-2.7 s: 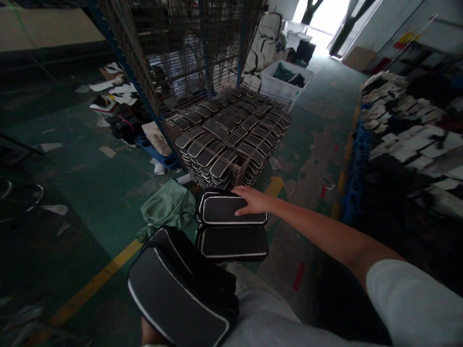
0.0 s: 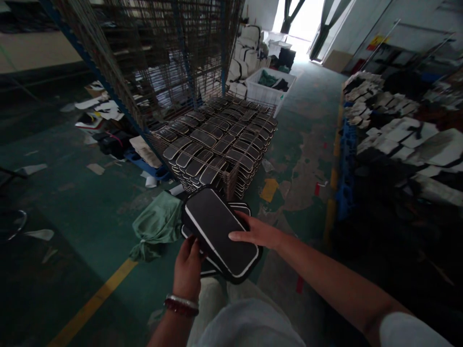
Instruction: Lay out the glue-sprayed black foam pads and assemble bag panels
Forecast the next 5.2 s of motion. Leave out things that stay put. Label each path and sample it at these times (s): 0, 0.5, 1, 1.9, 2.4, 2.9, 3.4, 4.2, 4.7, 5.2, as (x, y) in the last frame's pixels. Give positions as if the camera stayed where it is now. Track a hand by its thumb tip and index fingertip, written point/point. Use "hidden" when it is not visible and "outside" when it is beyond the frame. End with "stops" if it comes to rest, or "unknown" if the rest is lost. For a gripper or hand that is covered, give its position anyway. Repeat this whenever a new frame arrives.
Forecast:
stack of black white-trimmed pads: (217, 239) (222, 237) (222, 241) (212, 255) (216, 242) (221, 235) (220, 235) (212, 240) (223, 234) (221, 236)
single black white-trimmed pad: (221, 231) (223, 229) (210, 241) (197, 261) (202, 247) (230, 224) (242, 207) (238, 213) (239, 213) (236, 211)
left hand: (200, 241)/(202, 234) (190, 244)/(191, 244) (191, 250)/(190, 252) (185, 270)/(183, 256) (186, 253)/(189, 246) (190, 255)/(193, 253) (185, 264)/(185, 252) (184, 270)/(181, 252) (210, 247)/(203, 253) (212, 246)/(204, 254)
right hand: (233, 238)/(227, 214) (231, 230)/(225, 209) (218, 246)/(212, 214) (217, 246)/(211, 220) (214, 253)/(211, 222) (236, 222)/(229, 216) (249, 205)/(240, 194) (247, 214)/(239, 201) (243, 213)/(237, 203) (235, 207)/(236, 204)

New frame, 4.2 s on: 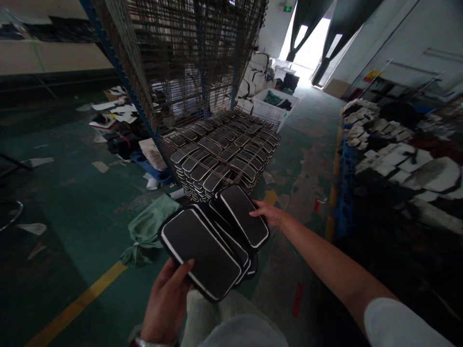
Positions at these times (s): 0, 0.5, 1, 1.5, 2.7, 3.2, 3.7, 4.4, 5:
stack of black white-trimmed pads: (216, 241) (226, 236) (224, 238) (223, 240) (232, 247) hidden hidden hidden hidden
left hand: (195, 260)/(190, 245) (217, 243)/(209, 249) (219, 243)/(211, 250) (217, 242)/(208, 254) unknown
right hand: (253, 216)/(245, 204) (249, 215)/(243, 206) (242, 209)/(242, 207) (240, 211)/(238, 202) unknown

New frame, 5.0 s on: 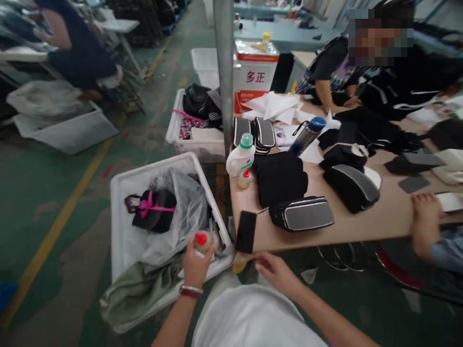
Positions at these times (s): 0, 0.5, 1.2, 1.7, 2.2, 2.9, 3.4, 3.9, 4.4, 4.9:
crusty glue squeeze bottle: (204, 243) (178, 262) (130, 297) (118, 344) outside (141, 302) (132, 306) outside (138, 323) (221, 227)
white cloth scrap: hidden (193, 260) (83, 273) outside hidden (62, 299) (98, 279) (51, 321) (173, 260) (237, 270)
red nozzle cap: (201, 238) (174, 253) (121, 282) hidden hidden (136, 295) (120, 301) (116, 322) (129, 315) (223, 216)
right hand: (258, 267)/(254, 263) (198, 263)/(199, 258) (149, 258)/(155, 245) (91, 346)/(101, 311) outside/(126, 318) (198, 202)/(203, 197) (144, 295)/(153, 282) (134, 278)/(152, 273) (192, 252)/(200, 254) (250, 260)/(254, 265)

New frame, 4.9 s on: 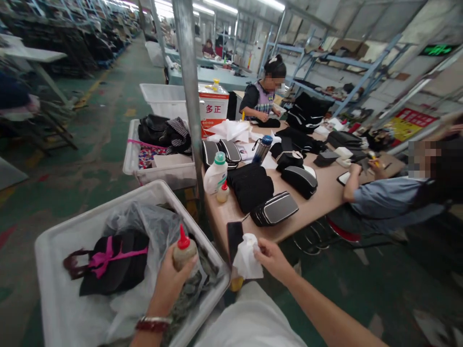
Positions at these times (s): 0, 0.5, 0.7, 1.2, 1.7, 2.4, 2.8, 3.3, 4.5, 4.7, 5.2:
crusty glue squeeze bottle: (216, 240) (231, 206) stops
pale glue squeeze bottle: (223, 194) (223, 194) (223, 194) (218, 192) (191, 208) (208, 251) (230, 251) (261, 271) (292, 256) (272, 238) (255, 234)
white cloth scrap: (247, 257) (291, 250) (293, 240) (293, 236) (261, 245) hidden hidden hidden hidden hidden hidden
red nozzle cap: (225, 185) (225, 185) (225, 185) (222, 188) (198, 211) (216, 234) (243, 236) (281, 228) (300, 200) (306, 203) (304, 209)
red nozzle cap: (219, 225) (234, 196) stops
right hand: (253, 253)/(257, 256) (296, 244)/(301, 251) (297, 235)/(302, 241) (297, 231)/(300, 236) (264, 240)/(269, 243) (208, 240)/(215, 239) (236, 242)/(246, 244) (308, 247)/(296, 239) (322, 201)/(305, 195) (323, 204)/(311, 196) (306, 207)/(305, 207)

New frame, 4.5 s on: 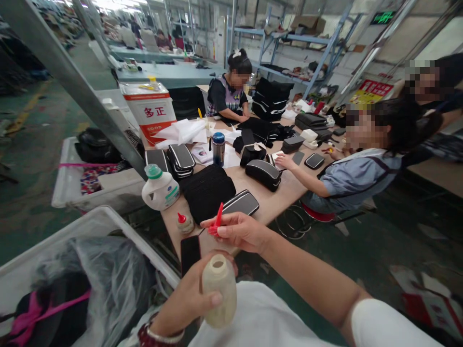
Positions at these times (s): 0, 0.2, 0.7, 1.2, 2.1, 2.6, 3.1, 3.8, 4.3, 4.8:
crusty glue squeeze bottle: (186, 225) (186, 225) (186, 225) (186, 225) (186, 225) (186, 225) (186, 225) (186, 225) (182, 237) (191, 248)
pale glue squeeze bottle: (219, 290) (211, 262) (212, 249) stops
red nozzle cap: (216, 224) (242, 216) (267, 209) stops
red nozzle cap: (181, 218) (181, 218) (181, 218) (181, 218) (181, 218) (181, 218) (181, 218) (181, 218) (183, 225) (194, 235)
stack of grey and black bag panels: (239, 205) (239, 205) (239, 205) (239, 205) (246, 196) (237, 170) stops
left hand: (222, 298)/(232, 265) (220, 273)/(215, 244) (224, 246)/(213, 236) (221, 250)/(206, 240) unknown
right hand: (218, 232)/(206, 224) (245, 221)/(238, 210) (265, 207)/(265, 207) (267, 205)/(266, 206) (251, 189)/(247, 189) (239, 162)/(238, 166) (244, 165)/(242, 169) (241, 207)/(242, 206) (177, 232)/(182, 224) (183, 249)/(194, 245)

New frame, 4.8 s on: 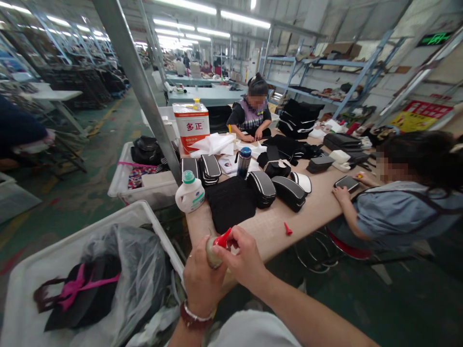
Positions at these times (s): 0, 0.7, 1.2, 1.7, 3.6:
crusty glue squeeze bottle: (215, 252) (236, 312) (229, 267) (231, 272) hidden
red nozzle cap: (223, 239) (245, 218) (274, 226) (278, 215) hidden
left hand: (225, 254)/(210, 237) (236, 327)/(267, 290) (245, 274)/(238, 244) (251, 273)/(240, 239) unknown
right hand: (216, 249)/(226, 248) (250, 224)/(238, 221) (272, 229)/(275, 226) (252, 228)/(245, 226) (177, 178)/(183, 174)

